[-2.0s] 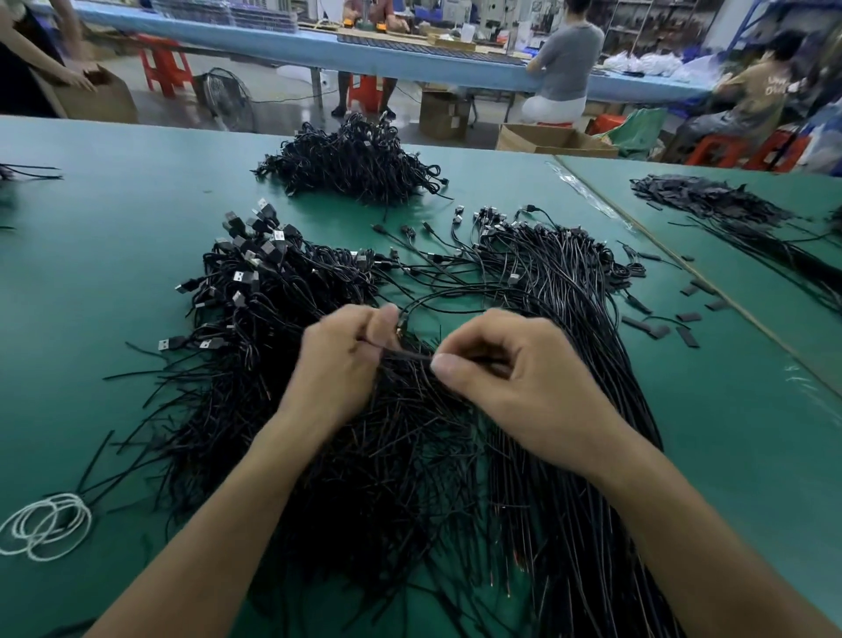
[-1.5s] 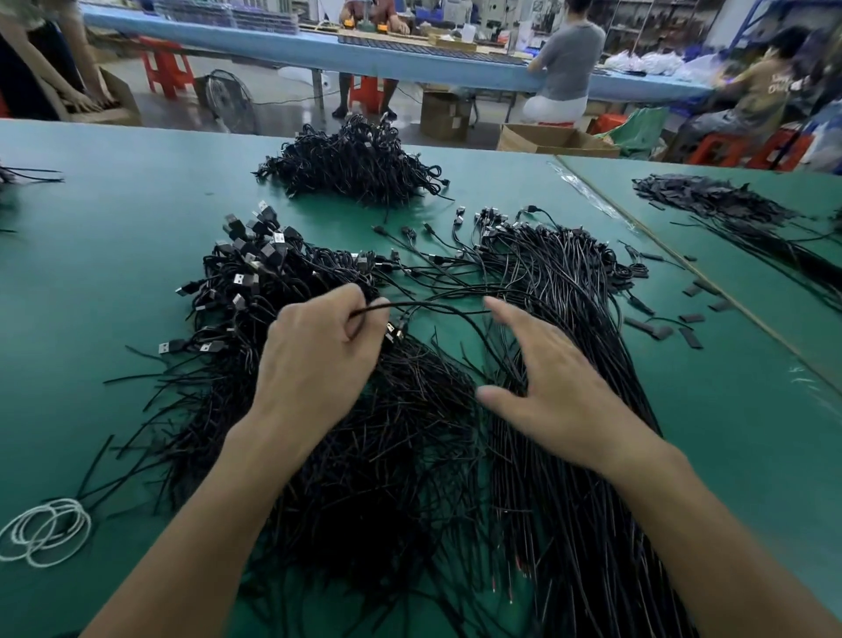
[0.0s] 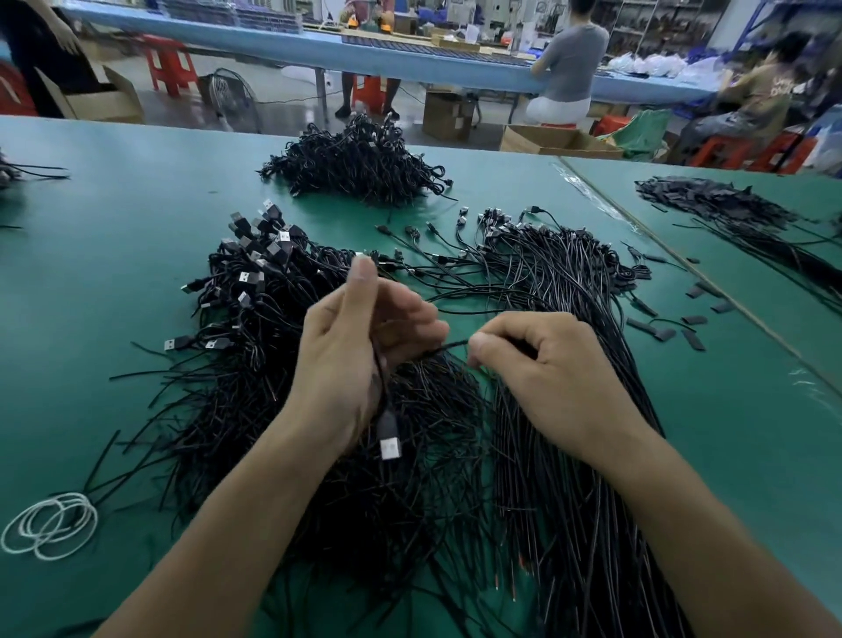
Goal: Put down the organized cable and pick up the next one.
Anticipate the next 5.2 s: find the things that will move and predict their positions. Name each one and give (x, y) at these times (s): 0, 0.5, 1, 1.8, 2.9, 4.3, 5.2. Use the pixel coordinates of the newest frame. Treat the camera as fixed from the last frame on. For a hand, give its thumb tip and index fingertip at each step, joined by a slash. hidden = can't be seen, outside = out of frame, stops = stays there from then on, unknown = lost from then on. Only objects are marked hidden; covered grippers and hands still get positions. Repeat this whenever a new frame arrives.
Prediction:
black USB cable: (388, 368) (372, 372) (419, 373) (410, 381) (442, 393) (370, 325) (405, 333)
black twist tie: hidden hidden hidden hidden hidden (450, 405) (426, 351)
left hand: (367, 262)/(423, 310) (375, 243)/(404, 283) (448, 303)/(450, 398) (449, 305)/(446, 396) (462, 317)/(428, 399) (367, 273)/(384, 346) (383, 265)/(458, 302)
right hand: (475, 337)/(469, 367) (473, 368)/(471, 387) (456, 316)/(467, 333) (432, 334)/(447, 347) (452, 362)/(463, 363) (444, 399)/(446, 405) (438, 346)/(428, 345)

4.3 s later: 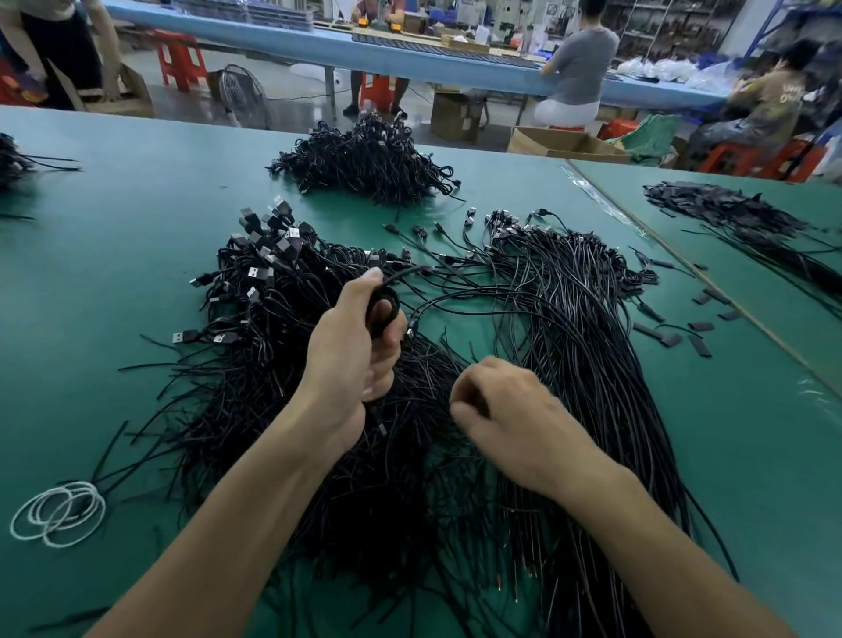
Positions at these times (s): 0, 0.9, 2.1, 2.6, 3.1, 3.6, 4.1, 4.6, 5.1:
black USB cable: (380, 322) (415, 332) (458, 403) (456, 411) (444, 414) (442, 382) stops
black twist tie: (457, 405) (436, 349) (455, 374) (467, 398) (468, 389) (467, 351) (458, 370) hidden hidden
left hand: (378, 271)/(394, 344) (395, 263)/(469, 302) (490, 398)/(496, 438) (494, 428)/(504, 459) (484, 403)/(510, 422) (477, 336)/(475, 362) (477, 341)/(488, 366) (465, 339)/(466, 358) (471, 347)/(470, 369)
right hand: (450, 398)/(452, 404) (449, 345)/(438, 344) (465, 370)/(442, 363) (457, 404)/(452, 399) (470, 387)/(465, 390) (482, 345)/(478, 344) (467, 353)/(466, 358) (464, 349)/(450, 336) (476, 366)/(471, 355)

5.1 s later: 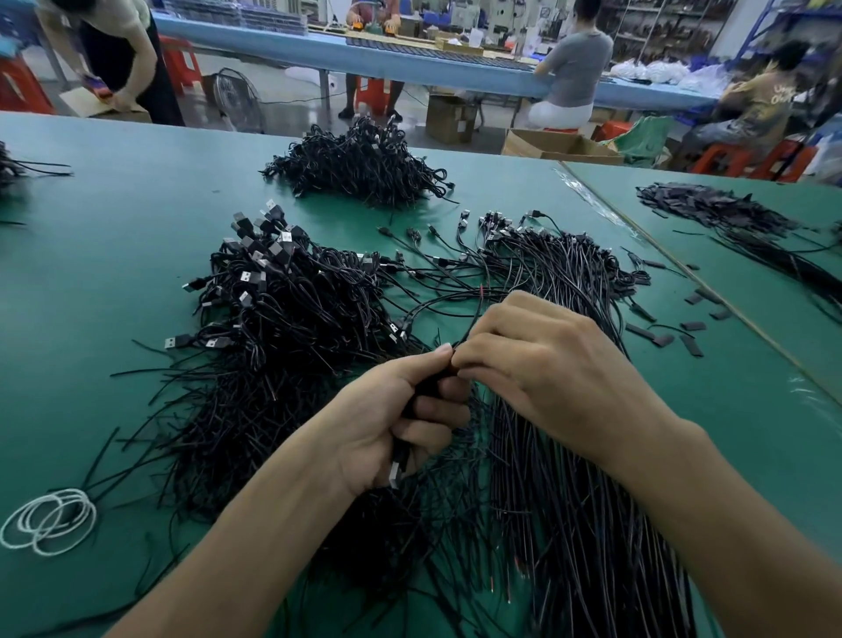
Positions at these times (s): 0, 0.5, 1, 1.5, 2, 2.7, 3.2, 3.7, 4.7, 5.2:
black USB cable: (432, 384) (435, 375) (466, 346) (454, 338) (478, 329) (498, 374) (464, 345) (449, 353) (475, 347) (455, 360)
black twist tie: hidden hidden (471, 346) (465, 338) hidden hidden (467, 350) (457, 352) (459, 362) (460, 366)
left hand: (462, 350)/(461, 372) (458, 357)/(464, 362) (476, 360)/(470, 353) (433, 360)/(473, 325) (475, 344)/(446, 309) (494, 391)/(495, 356) (474, 360)/(449, 341) (453, 358)/(469, 352) (485, 365)/(472, 406) (464, 351)/(467, 360)
right hand: (467, 369)/(462, 358) (470, 351)/(471, 353) (476, 328)/(474, 331) (470, 335)/(459, 354) (472, 335)/(464, 356) (497, 340)/(493, 358) (470, 346)/(468, 346) (461, 358)/(458, 365) (481, 348)/(477, 364) (455, 368)/(449, 386)

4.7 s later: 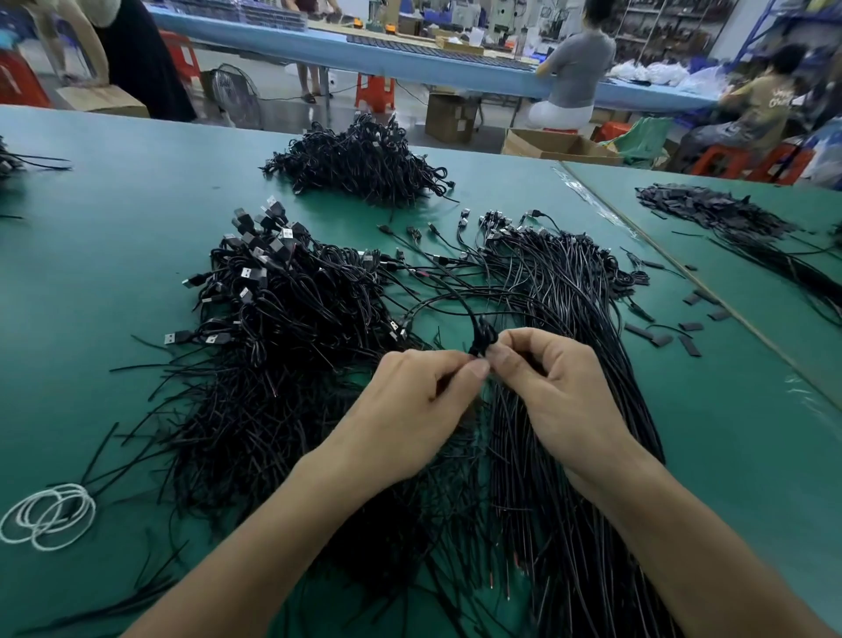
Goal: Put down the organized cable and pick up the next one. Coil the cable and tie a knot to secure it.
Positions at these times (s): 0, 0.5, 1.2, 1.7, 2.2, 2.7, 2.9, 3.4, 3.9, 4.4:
black USB cable: (480, 345) (460, 358) (303, 296) (299, 295) hidden hidden hidden hidden hidden hidden
black USB cable: hidden hidden (520, 379) (526, 374) (427, 330) (450, 310) (439, 345) (428, 363) (441, 365) (406, 352)
left hand: (488, 363)/(475, 404) (467, 348)/(470, 358) (321, 307)/(293, 284) (380, 325)/(390, 313) (395, 307)/(397, 339) (430, 319)/(396, 361) (453, 347)/(411, 364) (454, 303)/(429, 388) (454, 316)/(458, 395) (405, 287)/(446, 299)
right hand: (484, 346)/(481, 362) (458, 366)/(453, 384) (514, 378)/(521, 374) (535, 372)/(530, 377) (440, 355)/(452, 376) (481, 376)/(484, 299) (454, 336)/(445, 337) (456, 341)/(458, 372) (456, 327)/(465, 353) (424, 379)/(442, 414)

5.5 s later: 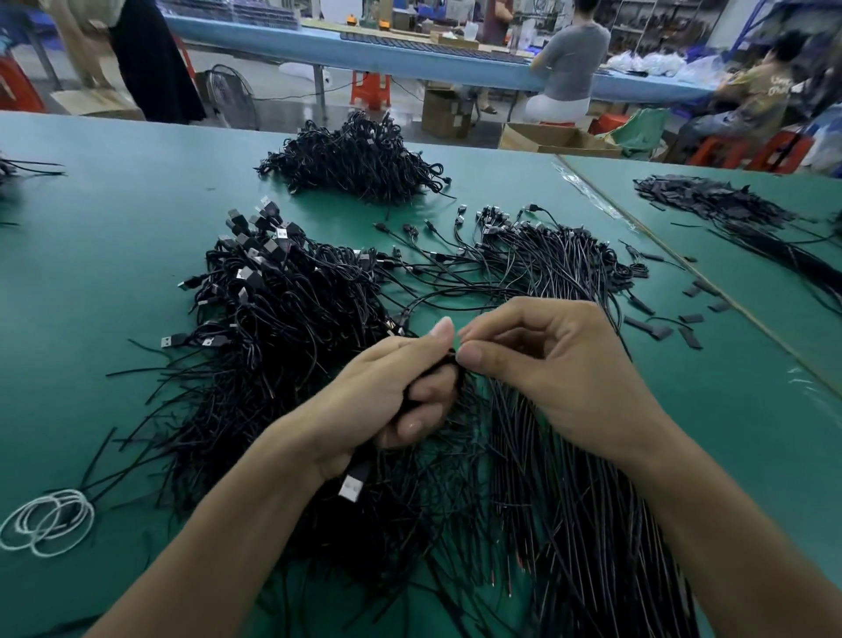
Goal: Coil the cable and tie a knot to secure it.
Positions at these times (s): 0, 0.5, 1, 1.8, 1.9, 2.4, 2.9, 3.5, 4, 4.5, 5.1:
black USB cable: (421, 381) (426, 397) (373, 332) (353, 318) (351, 316) (430, 376) (410, 356) (404, 350) (400, 330) (434, 398) (441, 419)
black twist tie: hidden hidden hidden (384, 419) (412, 359) hidden hidden (415, 328) (407, 345) hidden hidden
left hand: (459, 315)/(421, 401) (434, 337)/(471, 363) (376, 274)/(386, 350) (343, 272)/(381, 338) (339, 276)/(374, 331) (456, 348)/(469, 350) (398, 280)/(474, 297) (387, 280)/(452, 278) (371, 267)/(437, 345) (451, 338)/(426, 401) (481, 471)/(457, 446)
right hand: (459, 354)/(463, 353) (436, 359)/(442, 358) (423, 417)/(422, 407) (386, 418)/(381, 407) (411, 371)/(409, 359) (453, 313)/(451, 304) (427, 335)/(416, 321) (423, 334)/(420, 314) (429, 339)/(427, 338) (434, 385)/(434, 389) (447, 414)/(453, 426)

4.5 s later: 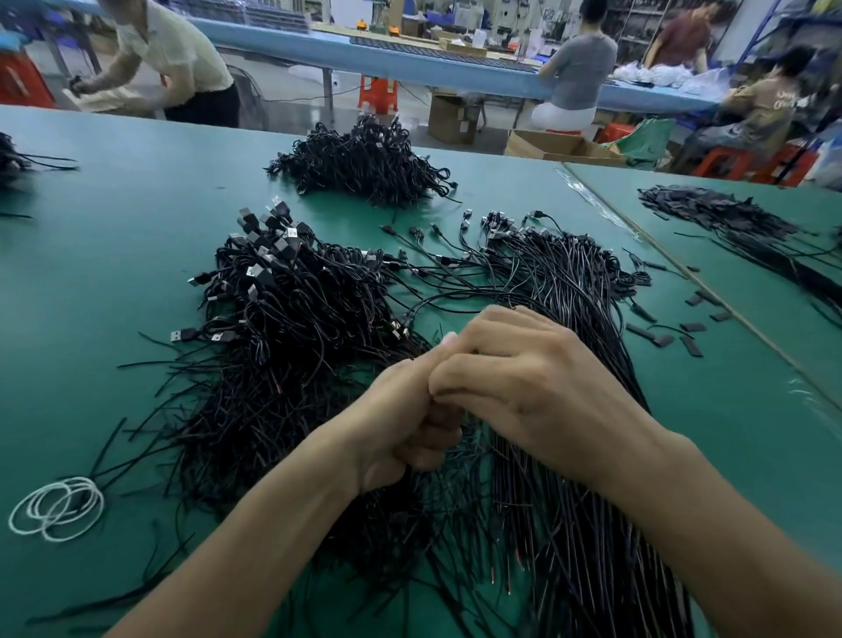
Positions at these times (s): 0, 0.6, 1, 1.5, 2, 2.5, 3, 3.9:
black USB cable: (441, 395) (447, 415) (447, 427) (430, 402) (443, 384) (478, 354) (473, 297) (481, 347)
black twist tie: hidden hidden hidden hidden hidden (485, 331) (474, 302) (488, 337)
left hand: (458, 337)/(433, 398) (485, 468)/(462, 442) (480, 457)/(450, 452) (486, 361)/(498, 367) (478, 347)/(467, 364) (482, 341)/(510, 348) (461, 308)/(464, 282) (512, 369)/(477, 332)
right hand: (441, 382)/(441, 386) (453, 410)/(459, 422) (442, 413)/(431, 417) (471, 348)/(462, 346) (486, 351)/(464, 351) (499, 321)/(501, 318) (482, 315)/(521, 309) (497, 335)/(543, 329)

